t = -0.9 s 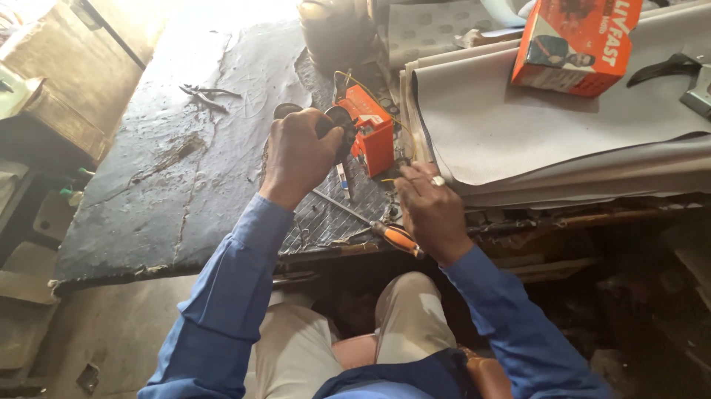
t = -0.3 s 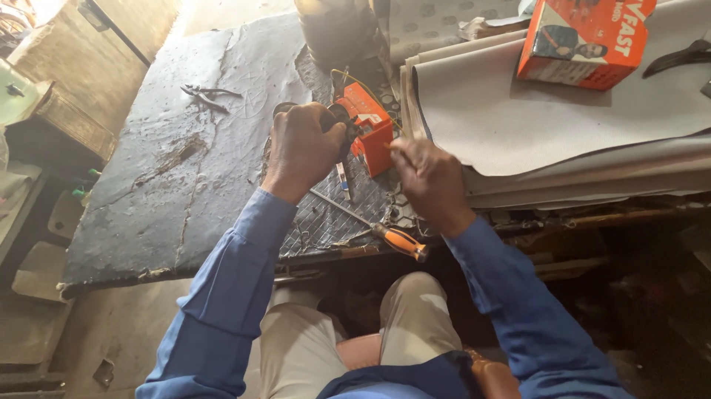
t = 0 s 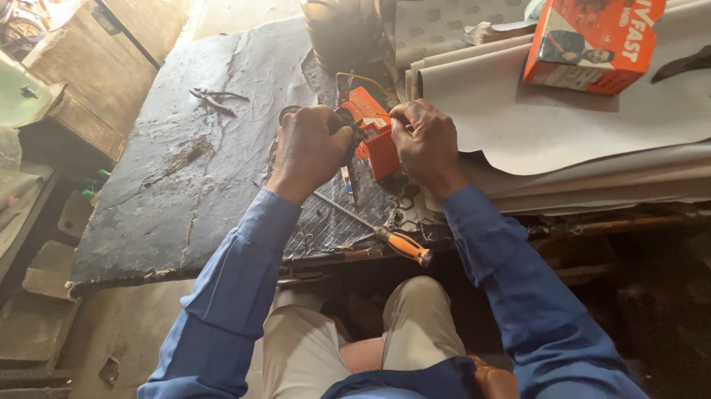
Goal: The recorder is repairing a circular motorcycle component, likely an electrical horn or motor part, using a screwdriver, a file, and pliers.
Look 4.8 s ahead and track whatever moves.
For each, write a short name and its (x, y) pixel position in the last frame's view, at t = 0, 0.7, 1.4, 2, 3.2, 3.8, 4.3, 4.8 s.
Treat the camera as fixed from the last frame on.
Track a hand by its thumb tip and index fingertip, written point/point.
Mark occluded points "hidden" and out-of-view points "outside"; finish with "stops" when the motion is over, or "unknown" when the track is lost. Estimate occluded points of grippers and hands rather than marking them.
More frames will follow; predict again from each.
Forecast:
right hand: (394, 121)/(393, 118) (381, 123)/(382, 118) (381, 124)/(381, 119) (384, 124)/(384, 120) (380, 127)/(380, 121) stops

